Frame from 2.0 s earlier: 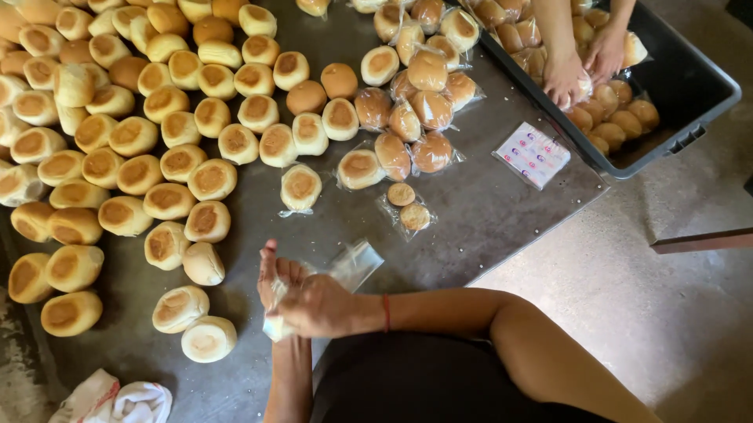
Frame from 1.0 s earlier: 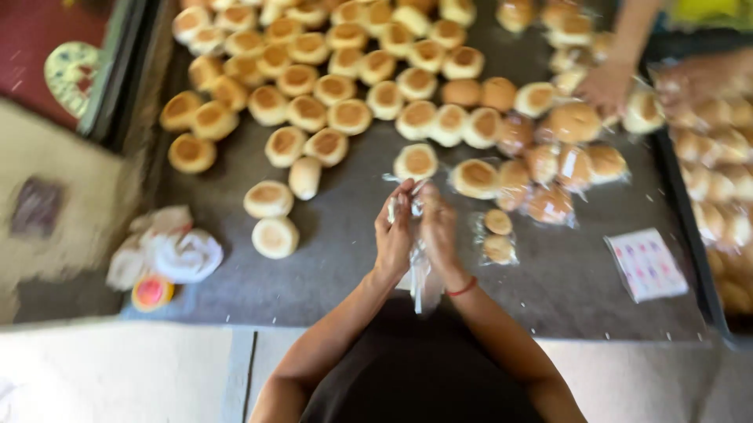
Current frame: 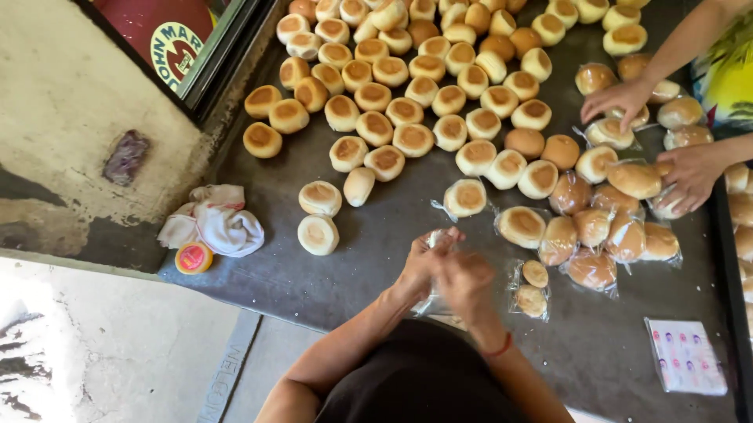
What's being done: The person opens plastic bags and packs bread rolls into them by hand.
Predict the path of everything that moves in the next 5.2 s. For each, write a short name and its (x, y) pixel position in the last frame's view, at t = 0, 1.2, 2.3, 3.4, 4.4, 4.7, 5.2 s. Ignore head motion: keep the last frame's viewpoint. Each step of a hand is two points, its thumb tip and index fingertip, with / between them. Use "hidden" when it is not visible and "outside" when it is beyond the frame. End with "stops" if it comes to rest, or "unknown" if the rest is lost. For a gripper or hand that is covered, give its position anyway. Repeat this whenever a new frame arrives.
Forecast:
bunch of clear plastic bags: (433, 294) (425, 299) (406, 260) (401, 284) (351, 291) (369, 280) (341, 260)
bread roll: (475, 157) (475, 157) (475, 157) (491, 208) (414, 272) (384, 263) (422, 280)
bread roll: (507, 168) (507, 168) (507, 168) (479, 227) stops
bread roll: (538, 179) (538, 179) (538, 179) (511, 197) (499, 197) stops
wrapped bread roll: (465, 197) (465, 197) (493, 194) (548, 226) stops
clear plastic bag: hidden hidden hidden hidden (399, 277) (388, 268) (425, 271)
left hand: (453, 236)/(462, 241) (445, 276)/(443, 274) (394, 254)/(403, 248) (420, 264)/(422, 245) (404, 282)/(402, 248) (419, 300)/(438, 272) (412, 260)/(413, 254)
right hand: (437, 261)/(443, 260) (452, 257)/(467, 272) (461, 201)/(460, 196) (514, 203)/(509, 192) (416, 291)/(416, 259) (425, 279)/(414, 267) (455, 264)/(456, 262)

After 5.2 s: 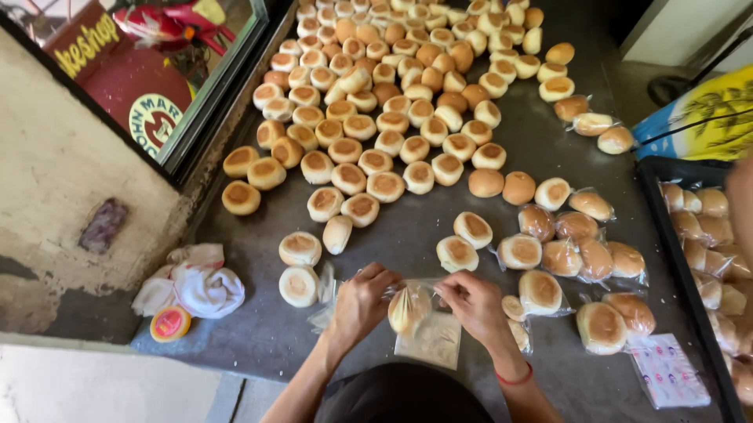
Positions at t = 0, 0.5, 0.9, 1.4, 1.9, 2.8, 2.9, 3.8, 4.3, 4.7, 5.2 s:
bunch of clear plastic bags: (327, 300) (391, 334) (352, 299) (402, 339) (394, 329) (419, 320) (424, 313) (420, 326) (389, 302) (404, 335) (415, 330)
bread roll: (408, 309) (415, 259) (429, 329) (421, 313) (481, 293) (599, 277) stops
clear plastic bag: (411, 300) (416, 263) (430, 322) (420, 309) (483, 294) (599, 277) stops
clear plastic bag: hidden hidden hidden hidden hidden hidden hidden hidden (445, 336) (440, 329) (440, 314)
left hand: (396, 291)/(397, 284) (406, 285)/(410, 287) (418, 307)/(419, 295) (414, 292)/(421, 293) (417, 294)/(405, 266) (427, 291)/(423, 273) (424, 288)/(419, 273) (422, 289)/(413, 278) (439, 325)/(440, 291) (426, 302)/(419, 302) (426, 305)/(420, 308)
right hand: (439, 289)/(440, 288) (420, 310)/(416, 303) (425, 293)/(422, 290) (423, 299)/(425, 284) (502, 290)/(503, 290) (436, 302)/(432, 304) (453, 293)/(443, 297) (453, 294)/(439, 299) (444, 308)/(445, 319) (452, 302)/(453, 314) (456, 297)/(459, 309)

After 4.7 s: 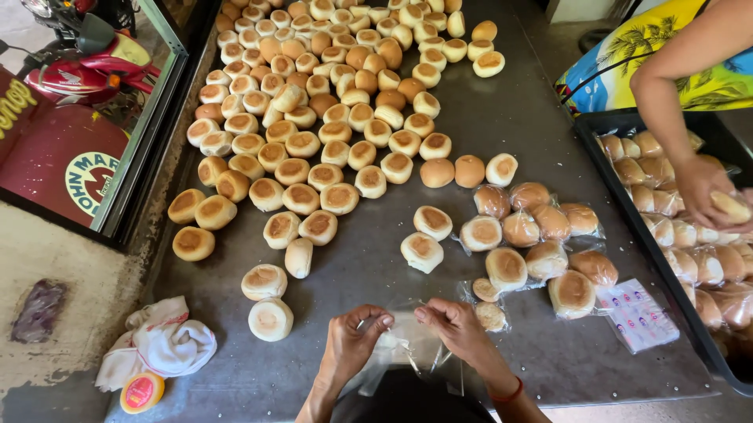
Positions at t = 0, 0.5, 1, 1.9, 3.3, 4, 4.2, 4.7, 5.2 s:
bunch of clear plastic bags: (376, 358) (386, 351) (385, 359) (393, 368) (343, 343) (380, 353) (376, 355) (376, 363) (316, 354)
bread roll: (421, 251) (421, 251) (421, 251) (421, 251) (418, 251) (391, 288) (392, 291) (388, 299) (374, 321)
clear plastic bag: (412, 343) (410, 327) (410, 332) (419, 311) (352, 319) (376, 322) stops
left hand: (392, 319)/(386, 320) (393, 322)/(388, 326) (397, 325)/(394, 325) (392, 323)/(393, 297) (336, 332)/(341, 314) (382, 318)/(371, 278) (378, 317)/(361, 279) (377, 326)/(369, 283) (363, 334)/(364, 291)
right hand: (419, 312)/(423, 323) (421, 306)/(427, 318) (423, 303)/(429, 311) (398, 330)/(401, 322) (415, 243)/(421, 230) (401, 299)/(406, 264) (403, 300)/(407, 267) (391, 317)/(405, 269) (385, 343)/(377, 302)

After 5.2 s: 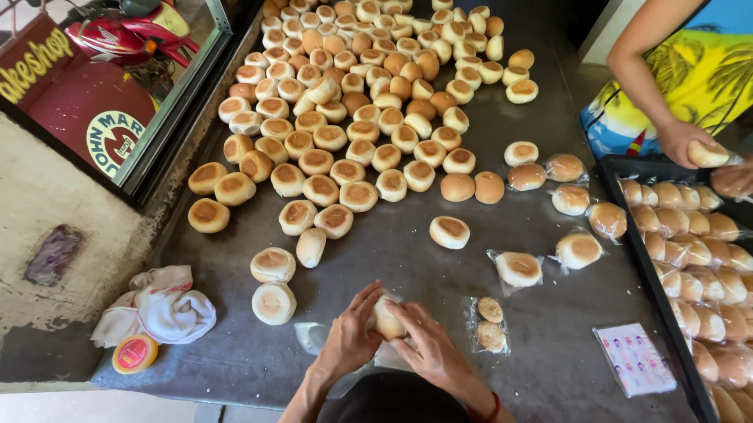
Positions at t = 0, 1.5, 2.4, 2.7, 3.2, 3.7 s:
bunch of clear plastic bags: (324, 343) (371, 368) (380, 340) (395, 335) (406, 340) (392, 342)
bread roll: (389, 317) hidden (412, 292) (460, 302) (584, 283) (584, 283)
clear plastic bag: (389, 317) (395, 338) (411, 298) (463, 303) (590, 285) (590, 285)
left hand: (371, 331)/(377, 289) (391, 325)/(395, 315) (405, 310)/(405, 307) (413, 303)/(398, 272) (415, 294)/(410, 282) (398, 293)/(397, 284)
right hand: (392, 343)/(390, 301) (405, 317)/(402, 312) (419, 316)/(421, 312) (501, 302)/(500, 301) (442, 313)/(440, 313) (460, 294)/(457, 300)

